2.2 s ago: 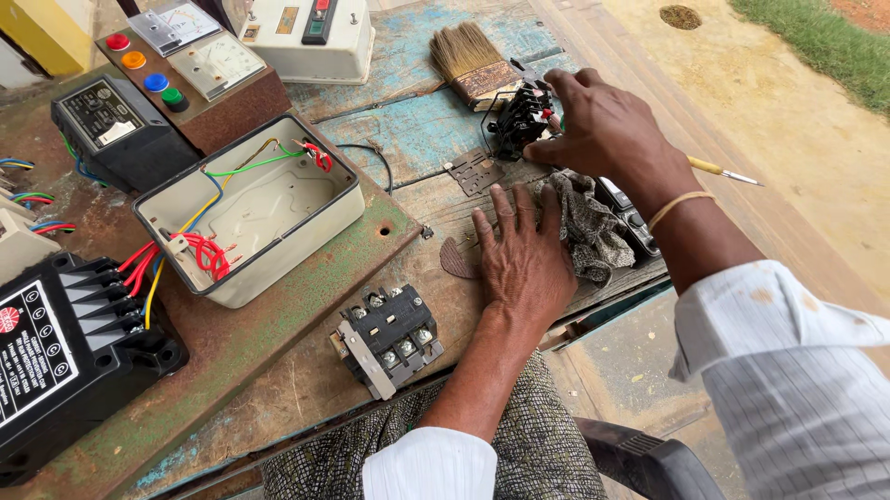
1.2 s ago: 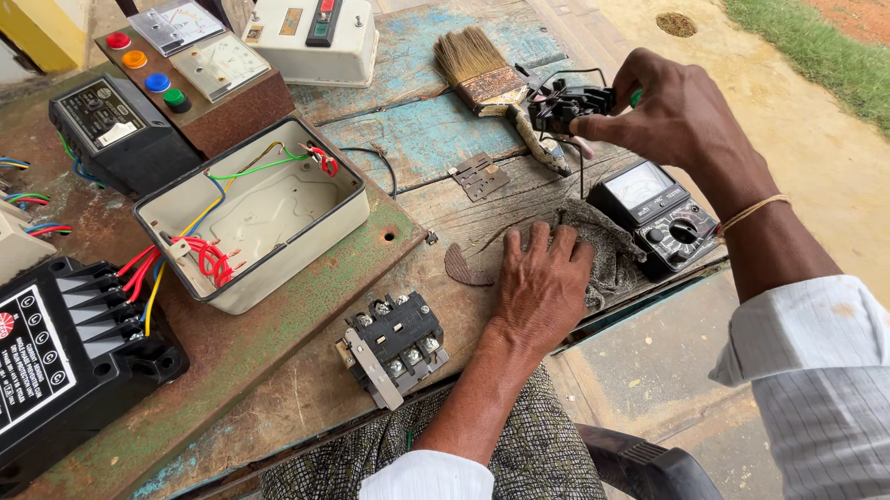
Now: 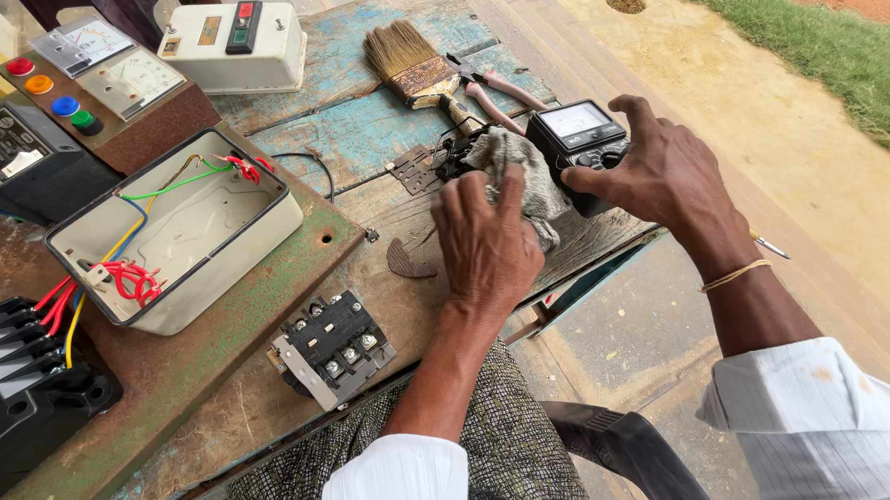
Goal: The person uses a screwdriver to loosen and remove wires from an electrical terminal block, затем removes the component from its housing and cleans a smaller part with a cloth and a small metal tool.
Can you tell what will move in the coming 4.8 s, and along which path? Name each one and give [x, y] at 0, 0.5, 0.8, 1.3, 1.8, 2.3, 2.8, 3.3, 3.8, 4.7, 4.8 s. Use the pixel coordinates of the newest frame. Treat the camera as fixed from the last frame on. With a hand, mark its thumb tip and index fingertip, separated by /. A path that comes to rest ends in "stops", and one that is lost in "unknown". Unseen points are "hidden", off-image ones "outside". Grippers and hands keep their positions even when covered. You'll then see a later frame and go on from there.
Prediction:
green-handled screwdriver with yellow shaft: [751, 233] [716, 228] [595, 244] [548, 266] [482, 242] [577, 278] [482, 288] [484, 334] [463, 318] [395, 240] [389, 244]
gray checkered cloth rag: [521, 181] [519, 187] [501, 211] stops
black analog multimeter: [584, 149] [565, 168] [578, 181] stops
black and gray contactor with screw terminals: [332, 347] [332, 347] [332, 347] [332, 347] [335, 340] [328, 332] [333, 325] [345, 320] [359, 329] [391, 325] [390, 324]
brown broken abrasive disc piece: [406, 262] [406, 262] [406, 262] [407, 261] [432, 250] [433, 277] [440, 285] stops
left hand: [510, 223]/[501, 168] [549, 263]/[529, 202] [517, 327]/[483, 268] [354, 372]/[236, 327] [362, 364]/[275, 299] [342, 365]/[288, 286] [339, 360]/[293, 267] [337, 355]/[326, 255] [337, 365]/[354, 261] [417, 287]/[410, 269] [414, 285]/[407, 274]
right hand: [575, 181]/[621, 111] [555, 195]/[588, 155] [466, 252]/[461, 233] [426, 271]/[429, 257] [452, 250]/[450, 241] [464, 283]/[454, 267] [453, 288]/[440, 264] [409, 282]/[399, 278] [425, 219]/[419, 223] [413, 91]/[402, 154] [400, 94]/[390, 154]

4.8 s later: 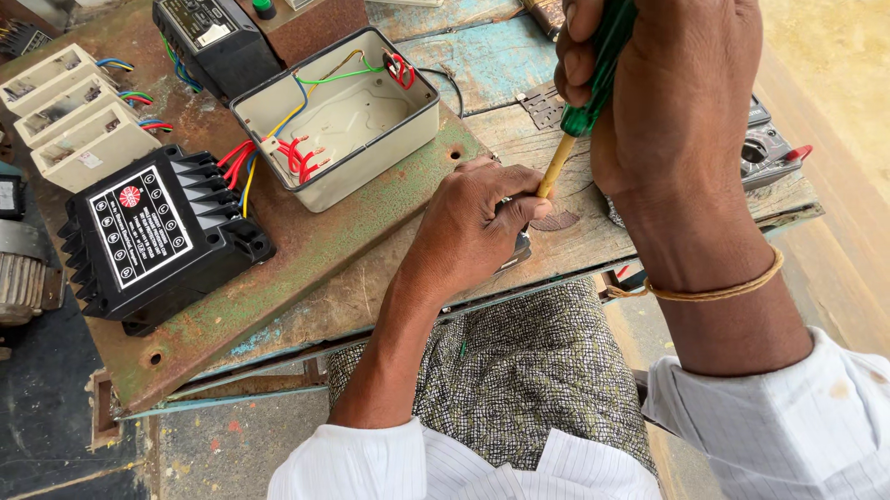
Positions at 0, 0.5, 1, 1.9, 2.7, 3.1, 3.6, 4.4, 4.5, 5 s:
green-handled screwdriver with yellow shaft: [569, 140] [550, 145] [547, 140] [595, 143] [629, 214] [571, 306] [581, 329] [572, 350] stops
black and gray contactor with screw terminals: [515, 239] [512, 240] [501, 237] [501, 232] [487, 220] [492, 223] [485, 219] [484, 213] stops
left hand: [550, 205]/[542, 193] [551, 214]/[531, 205] [537, 216]/[531, 190] [511, 275]/[499, 171] [523, 243]/[449, 162] [521, 179]/[473, 198] [483, 248]/[472, 156] [508, 245]/[482, 174] [506, 242]/[487, 177] [504, 241]/[505, 193]
right hand: outside/[606, 34] [620, 10]/[553, 40] [511, 178]/[510, 154] [601, 160]/[584, 110] [655, 246]/[619, 215] [575, 336]/[563, 281] [591, 371]/[583, 308] [581, 382]/[569, 329] [581, 379]/[569, 328] [583, 375]/[573, 324]

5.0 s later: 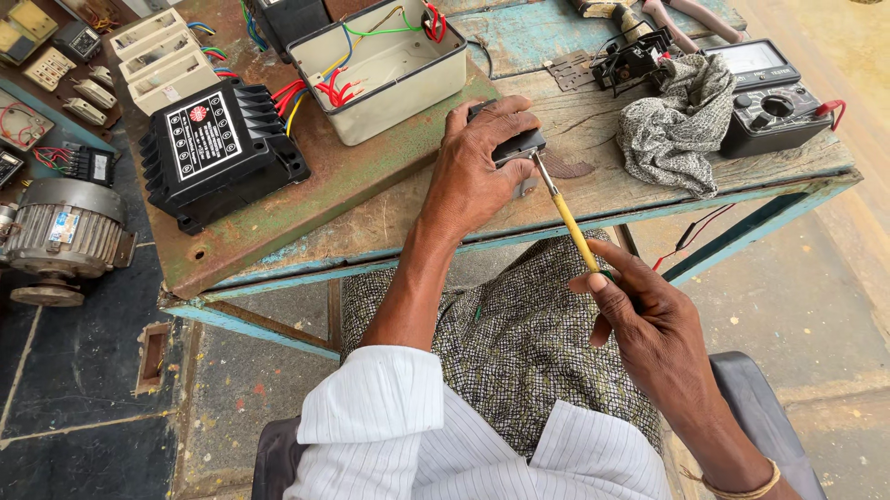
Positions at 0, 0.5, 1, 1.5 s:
green-handled screwdriver with yellow shaft: [591, 264] [606, 251] [611, 225] [625, 218]
black and gray contactor with screw terminals: [513, 142] [514, 138] [506, 139] [496, 136]
left hand: [532, 172]/[535, 125] [536, 171]/[536, 121] [531, 169]/[527, 123] [521, 162]/[512, 122]
right hand: [596, 284]/[591, 247] [616, 256]/[591, 239] [612, 250]/[628, 225] [619, 233]/[645, 214]

